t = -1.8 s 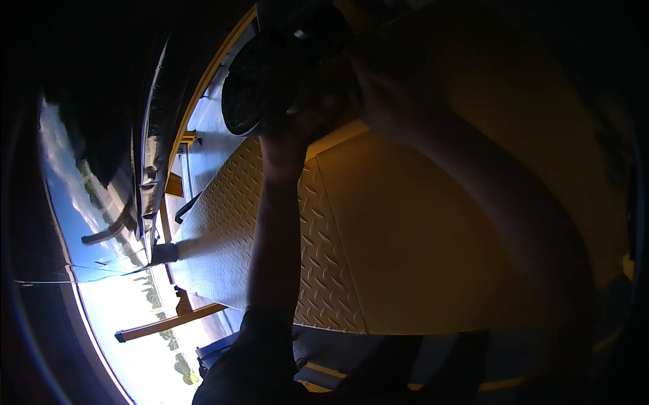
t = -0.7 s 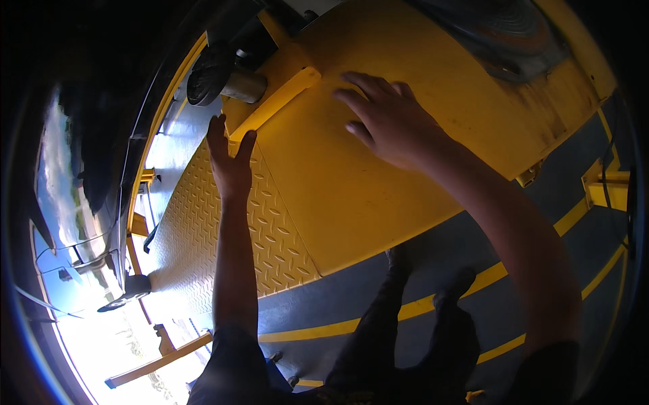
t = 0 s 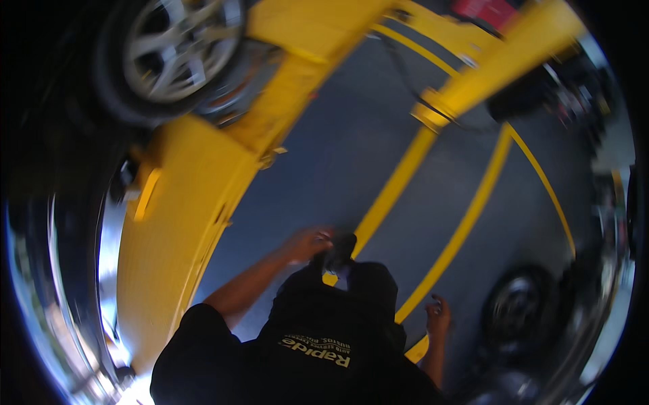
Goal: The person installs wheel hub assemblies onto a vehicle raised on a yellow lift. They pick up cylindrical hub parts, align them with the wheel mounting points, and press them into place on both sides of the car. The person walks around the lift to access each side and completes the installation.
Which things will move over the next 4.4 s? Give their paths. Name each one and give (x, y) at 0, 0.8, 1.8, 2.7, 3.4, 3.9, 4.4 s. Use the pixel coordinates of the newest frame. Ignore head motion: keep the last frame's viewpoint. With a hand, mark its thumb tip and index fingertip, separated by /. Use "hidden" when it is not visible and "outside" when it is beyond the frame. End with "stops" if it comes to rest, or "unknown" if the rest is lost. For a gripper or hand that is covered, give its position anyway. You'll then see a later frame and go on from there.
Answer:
left hand: (329, 244)/(331, 228) (488, 171)/(480, 166) (548, 90)/(543, 87) (476, 24)/(470, 27) outside outside outside
right hand: (426, 308)/(431, 299) (522, 286)/(522, 286) (574, 116)/(573, 117) outside outside outside outside

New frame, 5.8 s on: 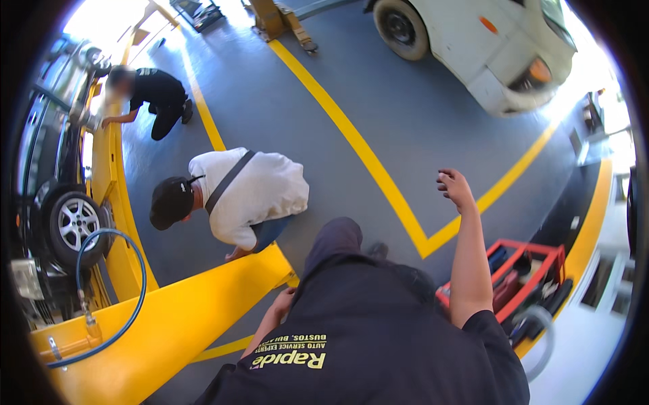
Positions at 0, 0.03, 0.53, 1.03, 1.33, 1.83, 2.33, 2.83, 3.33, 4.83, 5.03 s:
left hand: (298, 299)/(296, 296) (304, 290)/(302, 286) (287, 162)/(288, 164) (262, 119)/(265, 124) (236, 96)/(237, 101) (211, 32)/(212, 36) (215, 17)/(218, 19) (198, 16)/(200, 19) (221, 4)/(222, 6) (234, 7)/(238, 7) (229, 6)/(234, 6)
right hand: (444, 186)/(442, 182) (439, 164)/(437, 162) (414, 93)/(416, 96) (306, 8)/(310, 10) outside (238, 6)/(239, 8) (238, 2)/(241, 3) (233, 3)/(237, 5) outside outside (242, 6)/(241, 1)

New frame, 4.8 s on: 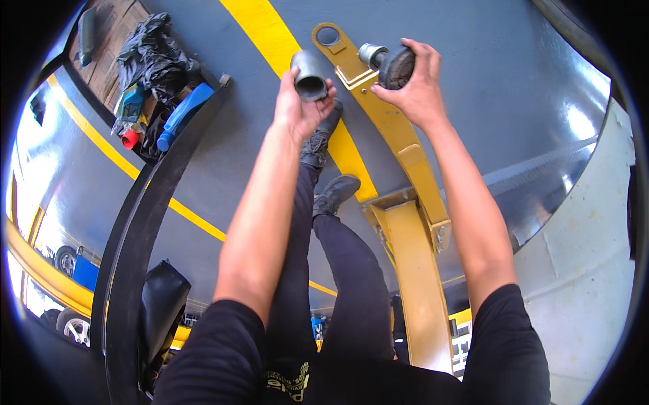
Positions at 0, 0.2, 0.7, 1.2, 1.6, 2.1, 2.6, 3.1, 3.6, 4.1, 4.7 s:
metal cylindrical extension sleeve: (308, 77) (292, 133) (272, 107) (279, 121) (289, 241) (307, 381) (284, 385) (278, 385) (272, 386) (258, 364) (242, 356)
round rubber lift pad with stem: (390, 65) (340, 45) (334, 45) (328, 36) (331, 37) (331, 37) hidden hidden hidden hidden hidden
left hand: (295, 69)/(325, 78) (284, 118)/(315, 119) (276, 99)/(313, 94) (272, 103)/(309, 98) (296, 167)/(326, 164) (306, 348)/(331, 345) (275, 366)/(286, 359) (276, 364)/(278, 356) (271, 374)/(270, 367) (253, 360)/(251, 353) (239, 356)/(236, 352)
right hand: (377, 86)/(405, 41) (341, 65)/(340, 24) (339, 63)/(315, 37) (333, 55)/(310, 20) (428, 186)/(436, 154) (344, 355)/(315, 353) (272, 374)/(263, 371) (249, 367)/(247, 366) (267, 367)/(267, 365) (253, 360)/(251, 356) (224, 347)/(223, 350)

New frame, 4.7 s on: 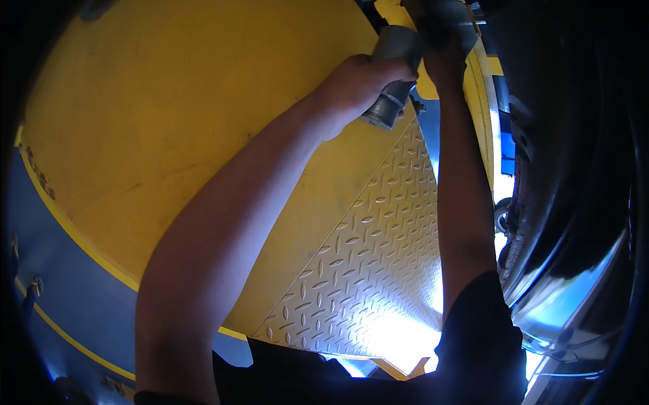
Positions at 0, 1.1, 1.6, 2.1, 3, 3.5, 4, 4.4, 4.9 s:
metal cylindrical extension sleeve: (391, 77) (450, 48) (453, 52) (467, 54) (456, 42) (442, 34) (434, 35) (433, 32) (449, 22)
black lift pad with threaded stem: (442, 20) (498, 118) (501, 100) (505, 101) (505, 69) (494, 45) (484, 41) stops
left hand: (414, 77)/(398, 84) (455, 50)/(457, 12) (458, 53)/(460, 12) (464, 53)/(461, 6) (456, 55)/(454, 12) (453, 59)/(448, 28) (449, 57)/(446, 33) (449, 56)/(448, 32) (480, 54)/(480, 32)
right hand: (424, 39)/(442, 25) (518, 118)/(517, 108) (519, 98)/(524, 93) (522, 99)/(525, 95) (531, 75)/(536, 74) (515, 31)/(536, 38) (490, 15)/(515, 22) (485, 8)/(513, 17) (485, 2)/(515, 14)

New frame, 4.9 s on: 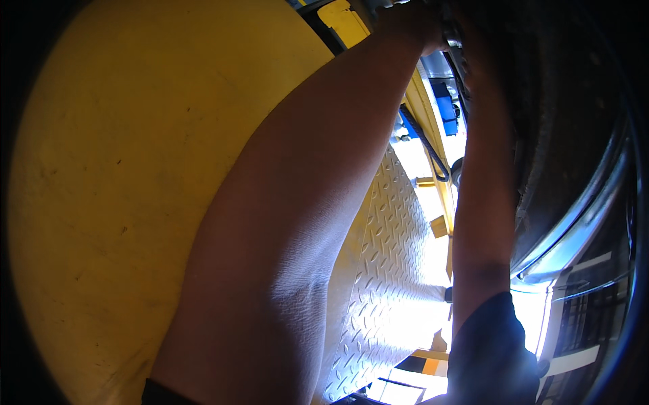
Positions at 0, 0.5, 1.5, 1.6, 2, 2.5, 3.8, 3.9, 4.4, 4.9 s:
metal cylindrical extension sleeve: (444, 32) (449, 42) (414, 102) stops
black lift pad with threaded stem: (458, 38) (470, 45) (487, 96) stops
yellow sliding jack arm: (347, 22) (347, 22) (368, 60) (369, 59) (351, 69) (356, 71) (347, 111) (348, 111) (349, 115) (348, 118)
left hand: (439, 46)/(434, 22) (428, 33)/(420, 19) outside outside (344, 4)/outside (340, 8)/(304, 11) (307, 55)/(266, 51) (313, 52)/(265, 54) (320, 58)/(279, 51) (189, 378)/(84, 264)
right hand: outside/(474, 1) outside/(458, 7) (403, 64)/(386, 69) (400, 64)/(383, 70) (392, 82)/(383, 93) (393, 87)/(387, 86) (397, 159)/(392, 145) (395, 161)/(391, 147) (404, 151)/(393, 144) (390, 145)/(379, 140)

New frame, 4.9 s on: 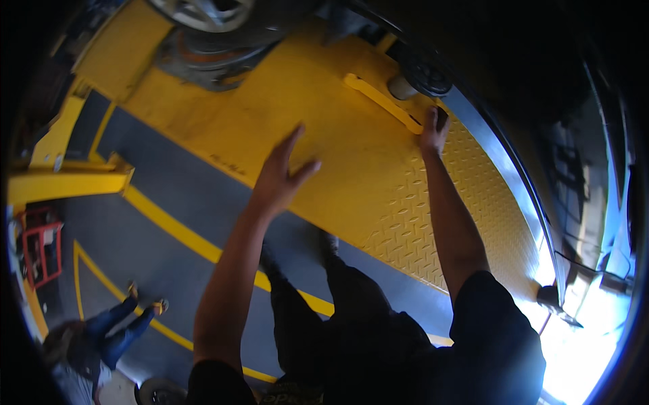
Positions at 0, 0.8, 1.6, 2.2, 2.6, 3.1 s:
left hand: (314, 166)/(295, 130) (207, 361)/(209, 355) (122, 312)/(129, 308) (30, 263)/(33, 260) (27, 224)/(29, 225) (26, 206)/(31, 214)
right hand: (434, 108)/(438, 108) (208, 268)/(209, 259) (89, 185)/(91, 182) (100, 193)/(105, 190) (74, 189)/(80, 185) (79, 248)/(82, 247)

